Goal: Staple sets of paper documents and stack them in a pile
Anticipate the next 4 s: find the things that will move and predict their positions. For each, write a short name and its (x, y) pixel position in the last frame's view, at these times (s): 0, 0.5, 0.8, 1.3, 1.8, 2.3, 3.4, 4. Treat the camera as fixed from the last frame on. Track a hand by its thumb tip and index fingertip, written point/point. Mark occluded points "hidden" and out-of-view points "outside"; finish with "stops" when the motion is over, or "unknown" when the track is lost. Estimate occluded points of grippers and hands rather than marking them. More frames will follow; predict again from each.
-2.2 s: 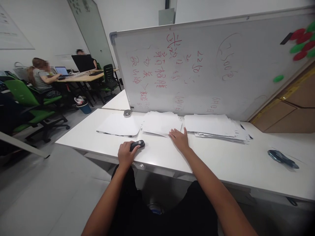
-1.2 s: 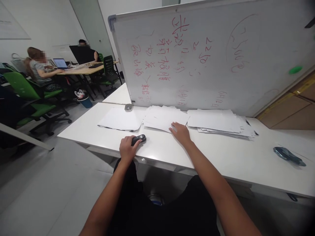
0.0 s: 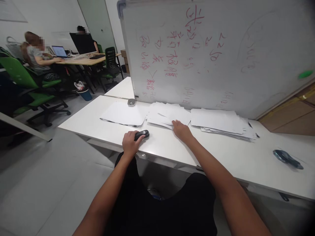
black stapler: (142, 134) (140, 133) (134, 137) (134, 136) (134, 136) (134, 136) (143, 138) (143, 141)
set of white paper sheets: (167, 115) (164, 118) (154, 153) (160, 167) (175, 142) (170, 144) (172, 159) (162, 155)
left hand: (143, 135)/(138, 132) (141, 135)/(136, 130) (130, 147)/(130, 140) (150, 163)/(147, 157) (159, 140)/(158, 132) (158, 138)/(157, 134) (147, 142)/(144, 135) (155, 125)/(153, 130)
right hand: (176, 127)/(173, 122) (184, 127)/(179, 121) (178, 166)/(169, 160) (179, 183)/(169, 179) (193, 141)/(202, 126) (186, 142)/(188, 136) (185, 169)/(187, 163) (174, 163)/(175, 158)

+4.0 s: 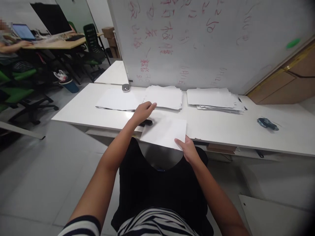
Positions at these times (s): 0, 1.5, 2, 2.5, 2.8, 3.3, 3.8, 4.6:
black stapler: (145, 123) (140, 117) (140, 116) (144, 115) (141, 115) stops
set of white paper sheets: (165, 131) (181, 124) (209, 93) (210, 97) stops
left hand: (155, 106)/(153, 112) (141, 118)/(136, 116) stops
right hand: (175, 138)/(176, 135) (195, 132)/(193, 130) (224, 99)/(225, 99) (166, 104)/(168, 98) (164, 108)/(166, 101) (170, 106)/(167, 103) (172, 107)/(168, 107) (173, 107)/(169, 107)

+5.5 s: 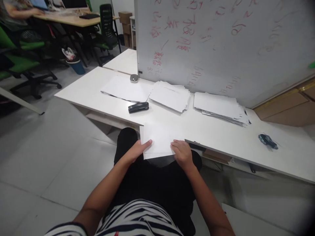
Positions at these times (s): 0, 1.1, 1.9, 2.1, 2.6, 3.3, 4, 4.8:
black stapler: (138, 107) (138, 107) (144, 110) (148, 111) (146, 112) (148, 111) (150, 111) (149, 108)
set of white paper sheets: (161, 141) (177, 114) (171, 118) (168, 120) (170, 120) (171, 119) (170, 119) (181, 114)
left hand: (152, 141)/(153, 143) (164, 117)/(162, 119) (145, 113)/(141, 109) (149, 114)/(145, 110) (159, 100)/(155, 106) (164, 108)/(159, 111) (151, 115)/(149, 109) (147, 110)/(143, 105)
right hand: (175, 150)/(167, 147) (185, 123)/(186, 119) (182, 123)/(181, 122) (179, 124)/(179, 121) (184, 122)/(183, 120) (183, 123)/(183, 123) (187, 121)/(185, 121) (199, 120)/(198, 122)

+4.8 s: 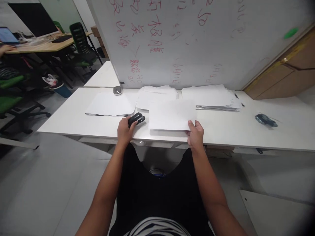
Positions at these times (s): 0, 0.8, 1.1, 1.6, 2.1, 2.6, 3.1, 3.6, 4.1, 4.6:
black stapler: (136, 119) (135, 119) (134, 118) (134, 119) (134, 119) (134, 119) (130, 120) (128, 123) stops
set of white paper sheets: (172, 115) (205, 97) stops
set of white paper sheets: hidden (156, 99) (157, 97) (159, 97) (158, 97) (159, 96) (158, 129) (165, 149) (167, 138) (157, 131)
left hand: (135, 122)/(131, 117) (134, 121)/(130, 117) (134, 121)/(129, 118) (134, 121)/(130, 118) (134, 121)/(130, 118) (134, 121)/(129, 117) (133, 123)/(127, 118) (147, 146)/(150, 146) (149, 144)/(154, 141) (139, 127)/(143, 122)
right hand: (190, 119)/(190, 120) (159, 111)/(160, 100) (163, 106)/(164, 101) (164, 106)/(165, 102) (164, 108)/(165, 104) (169, 102)/(167, 104) (175, 138)/(170, 136) (180, 163)/(175, 160) (192, 144)/(197, 131) (174, 129)/(176, 120)

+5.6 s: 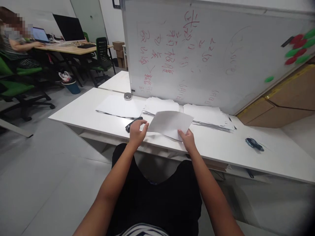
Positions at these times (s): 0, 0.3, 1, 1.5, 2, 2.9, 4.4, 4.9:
black stapler: (133, 124) (138, 122) (142, 126) stops
set of white paper sheets: (170, 124) (169, 126) (163, 129) (162, 131) (163, 129) stops
left hand: (148, 124)/(146, 123) (141, 123)/(137, 121) (143, 128)/(140, 124) (145, 123)/(142, 124) (145, 113)/(140, 120) (136, 107)/(131, 115) (140, 109)/(135, 117) (148, 119)/(143, 122)
right hand: (179, 129)/(180, 127) (178, 131)/(178, 129) (177, 131)/(175, 129) (175, 132)/(173, 131) (175, 132)/(174, 132) (176, 130)/(175, 132) (175, 131)/(175, 132) (176, 132)/(173, 131)

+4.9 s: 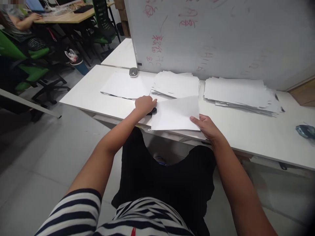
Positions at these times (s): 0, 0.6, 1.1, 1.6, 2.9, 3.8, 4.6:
set of white paper sheets: (176, 114) (177, 115) (226, 121) (200, 132) (246, 88) (237, 91) (237, 91)
set of white paper sheets: hidden hidden hidden (174, 85) (174, 85) (176, 83) (182, 80)
left hand: (157, 101)/(150, 106) (147, 91)/(141, 100) (147, 92)/(141, 101) (152, 97)/(148, 105) (155, 95)/(148, 103) (155, 96)/(150, 106) (153, 94)/(146, 103)
right hand: (191, 118)/(187, 116) (194, 117)/(191, 116) (248, 136)/(246, 133) (224, 142)/(220, 138) (248, 104)/(253, 107) (175, 94)/(179, 89) (185, 90)/(180, 90)

